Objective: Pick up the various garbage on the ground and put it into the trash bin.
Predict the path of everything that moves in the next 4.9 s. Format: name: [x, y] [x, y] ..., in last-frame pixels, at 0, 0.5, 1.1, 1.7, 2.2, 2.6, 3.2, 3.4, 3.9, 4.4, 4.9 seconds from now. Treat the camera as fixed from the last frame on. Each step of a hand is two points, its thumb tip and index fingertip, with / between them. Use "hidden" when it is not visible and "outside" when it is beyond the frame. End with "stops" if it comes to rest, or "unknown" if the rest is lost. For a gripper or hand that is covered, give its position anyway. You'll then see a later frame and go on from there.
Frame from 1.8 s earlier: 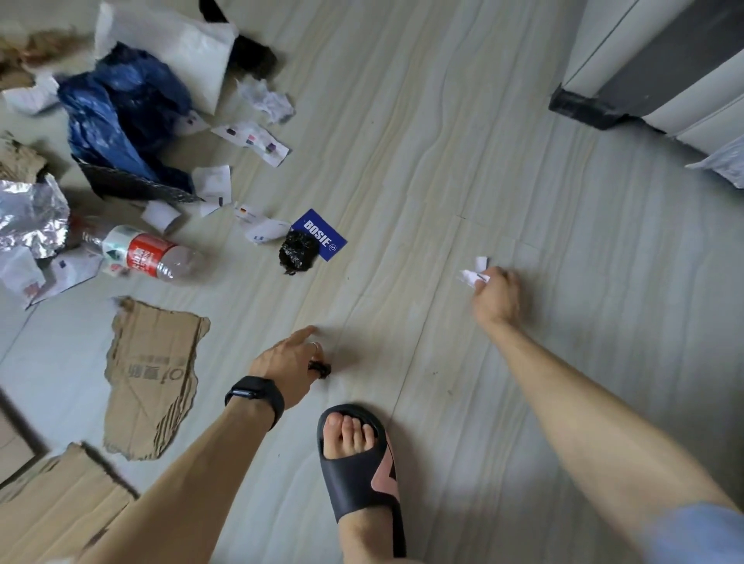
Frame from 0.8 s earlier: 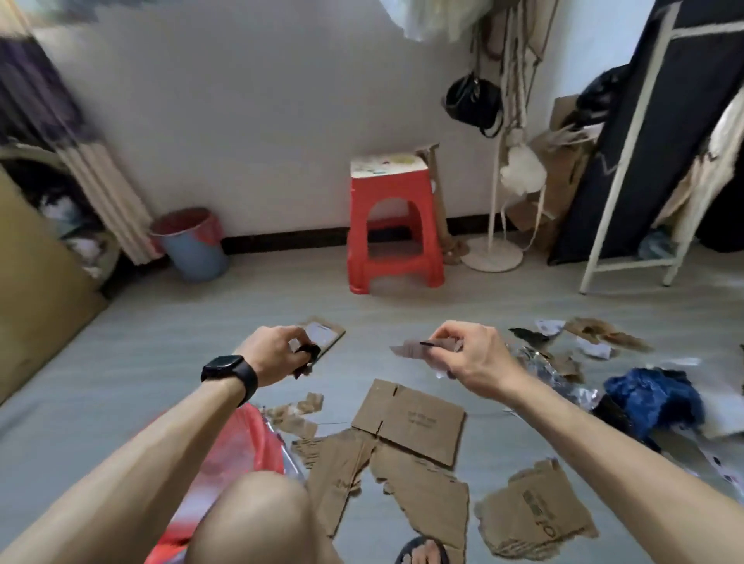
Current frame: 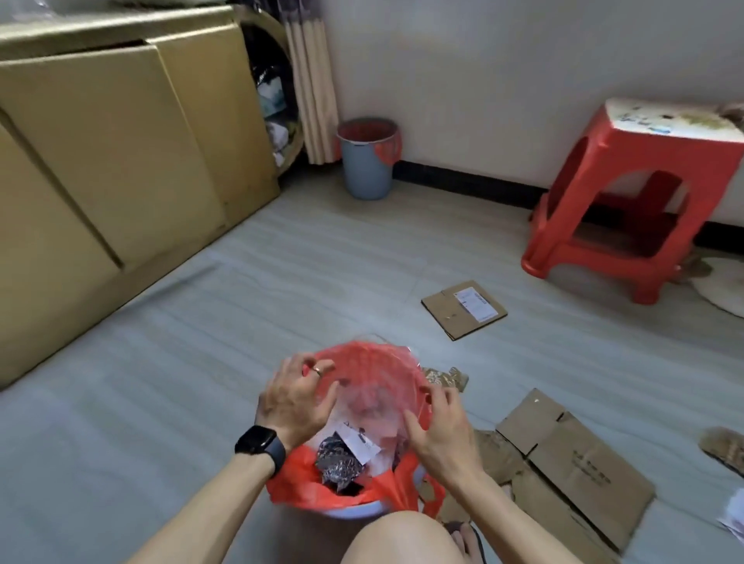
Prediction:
clear plastic bag: [372, 398] [374, 399] [353, 418] [367, 422] [366, 416] [379, 464] hidden hidden hidden hidden hidden
left hand: [336, 385]/[329, 368] [343, 388]/[352, 387] [379, 439]/[378, 409] [396, 454]/[369, 417] [403, 445]/[369, 435] [492, 398]/[483, 385] outside outside outside outside outside
right hand: [403, 408]/[417, 381] [402, 402]/[393, 397] [383, 457]/[379, 447] [412, 453]/[440, 390] [406, 442]/[434, 388] [580, 463]/[578, 432] outside outside outside outside outside

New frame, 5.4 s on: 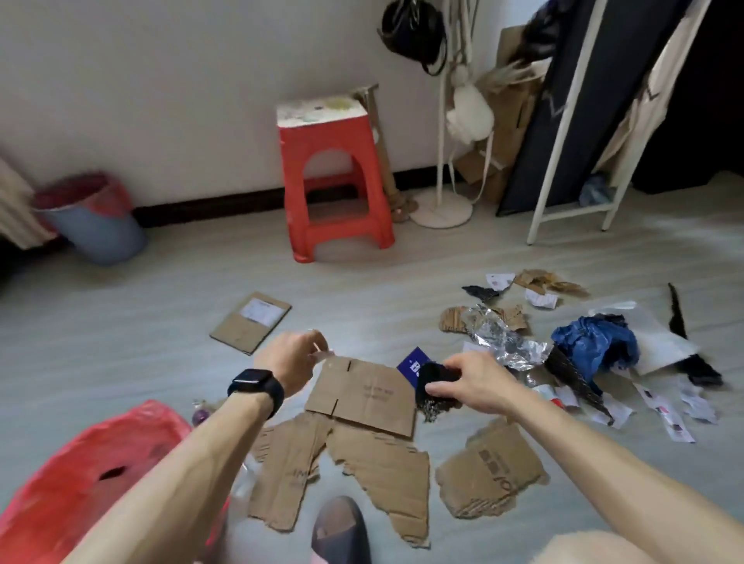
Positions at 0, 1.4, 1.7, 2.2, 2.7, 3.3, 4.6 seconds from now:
white receipt pieces: [474, 349] [474, 349] [474, 349] [474, 349] [488, 366] [472, 385] [380, 384]
tiny white and red paper scrap: [518, 396] [518, 396] [518, 396] [518, 396] [512, 401] [499, 422] [453, 379]
left hand: [330, 348]/[326, 350] [322, 353]/[328, 333] [431, 370]/[437, 357] [458, 395]/[465, 383] [481, 380]/[490, 367] [459, 395]/[471, 375] [369, 369]/[383, 370]
right hand: [426, 387]/[444, 392] [390, 373]/[400, 366] [529, 410]/[529, 407] [524, 417]/[522, 408] [520, 406]/[516, 404] [505, 420]/[501, 414] [456, 381]/[454, 380]

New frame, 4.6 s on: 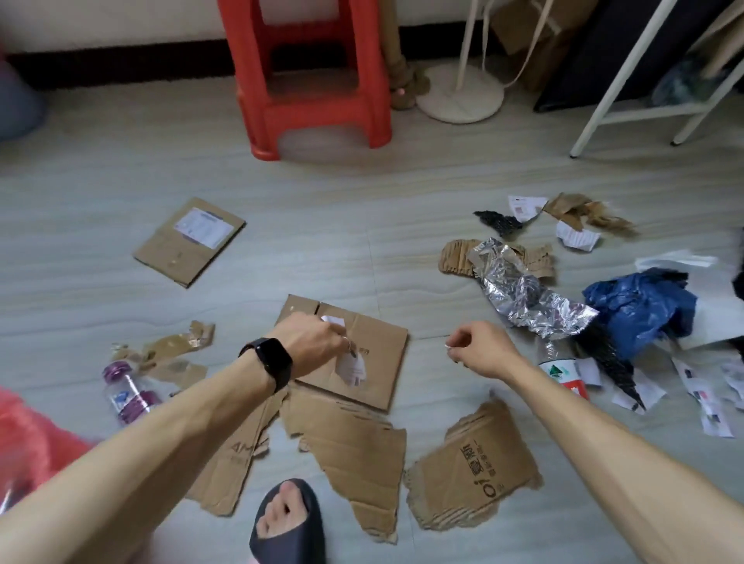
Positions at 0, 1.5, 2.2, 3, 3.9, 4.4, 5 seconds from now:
small white paper square: [588, 371] [588, 371] [586, 370] [599, 446] outside hidden hidden
tiny pale scrap: hidden hidden [512, 380] [466, 392] outside hidden hidden
left hand: [333, 338]/[355, 336] [396, 345]/[426, 313] [497, 391]/[504, 382] [453, 379]/[454, 381] outside outside [480, 396]/[482, 381]
right hand: [453, 352]/[451, 351] [612, 325]/[598, 309] [591, 382]/[583, 360] [592, 450]/[600, 441] outside [64, 494]/[78, 413] [659, 492]/[663, 479]

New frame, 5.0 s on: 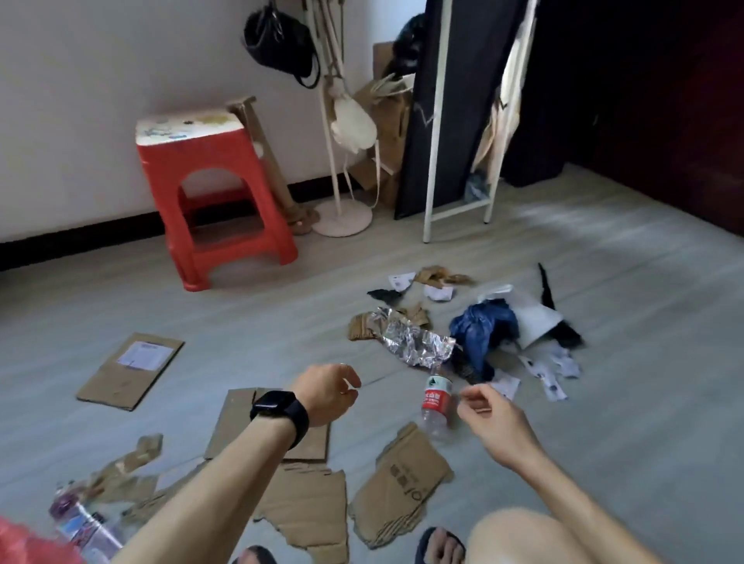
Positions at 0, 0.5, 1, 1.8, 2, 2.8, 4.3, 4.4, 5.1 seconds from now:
silver foil wrapper: [409, 338] [409, 338] [406, 338] [364, 416] [356, 417] outside [253, 436] [252, 438] outside
white paper piece: [505, 385] [505, 385] [501, 401] [469, 462] [456, 465] [47, 489] [360, 436] [356, 442] [19, 527]
left hand: [354, 389]/[358, 383] [417, 405]/[419, 395] [425, 362]/[425, 349] [363, 421]/[367, 420] [330, 408]/[329, 410] outside [245, 449]/[242, 455] [234, 446]/[236, 449] outside
right hand: [459, 411]/[458, 403] [493, 430]/[501, 422] [505, 428]/[511, 398] [477, 464]/[474, 457] [460, 467]/[457, 467] [67, 468]/[53, 486] [362, 445]/[365, 436] [357, 438]/[363, 440] [30, 526]/[54, 536]

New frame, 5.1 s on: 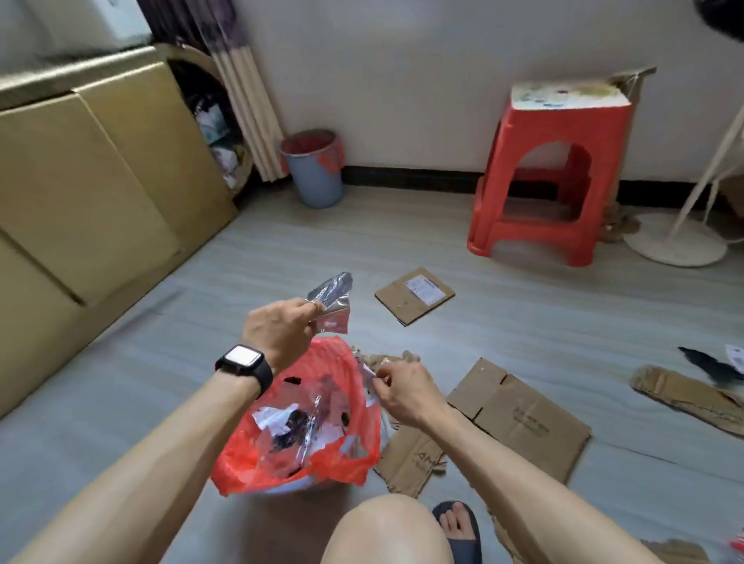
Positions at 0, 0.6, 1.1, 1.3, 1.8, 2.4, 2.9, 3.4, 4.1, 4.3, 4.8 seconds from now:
silver foil wrapper: [331, 302] [474, 354] [623, 386] [634, 370] [617, 353] [611, 334] [566, 320] [302, 343] [290, 430] [306, 433] [294, 424]
left hand: [312, 331]/[316, 322] [469, 338]/[471, 329] [577, 318]/[585, 311] [597, 324]/[608, 322] [587, 334]/[594, 319] [570, 333]/[576, 315] [543, 326]/[525, 296] [301, 343]/[296, 334] [334, 441]/[318, 409] [333, 441]/[321, 409] [344, 435]/[315, 410]
right hand: [376, 377]/[382, 393] [490, 368]/[491, 318] [658, 342]/[648, 331] [673, 336]/[661, 328] [661, 338]/[659, 326] [650, 337]/[646, 328] [625, 347]/[613, 333] [478, 415]/[468, 394] [340, 423]/[355, 375] stops

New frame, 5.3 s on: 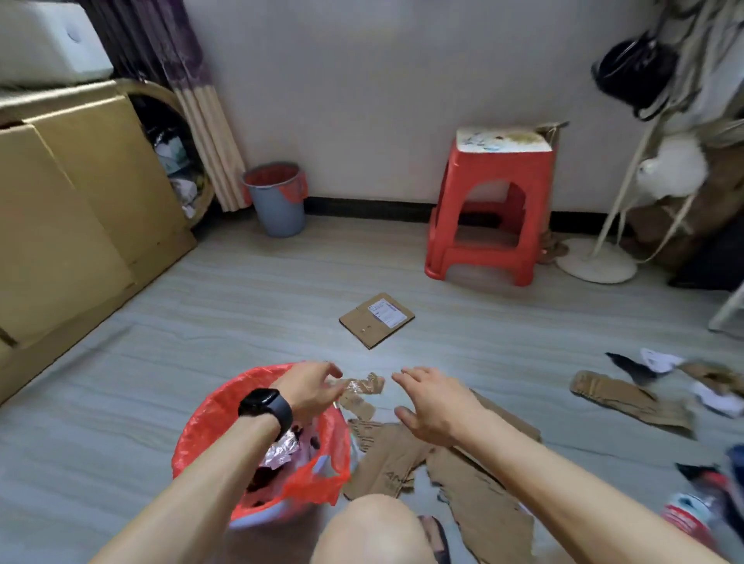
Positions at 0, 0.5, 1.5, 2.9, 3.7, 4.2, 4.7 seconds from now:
black textured wrapper scrap: [632, 369] [632, 369] [632, 369] [430, 392] [470, 371] [310, 402] [310, 440]
brown packing tape strip: [362, 393] hidden hidden [362, 382] [411, 337] [262, 400] [234, 436]
left hand: [343, 381]/[340, 374] [617, 399]/[614, 385] [549, 411]/[544, 371] [376, 400]/[364, 379] [394, 336]/[399, 336] [247, 403]/[255, 398] [305, 428]/[287, 400]
right hand: [395, 404]/[394, 369] [737, 471]/[731, 436] [637, 376]/[657, 372] [440, 401]/[447, 402] [480, 376]/[481, 377] [333, 394]/[319, 388] [325, 434]/[337, 402]

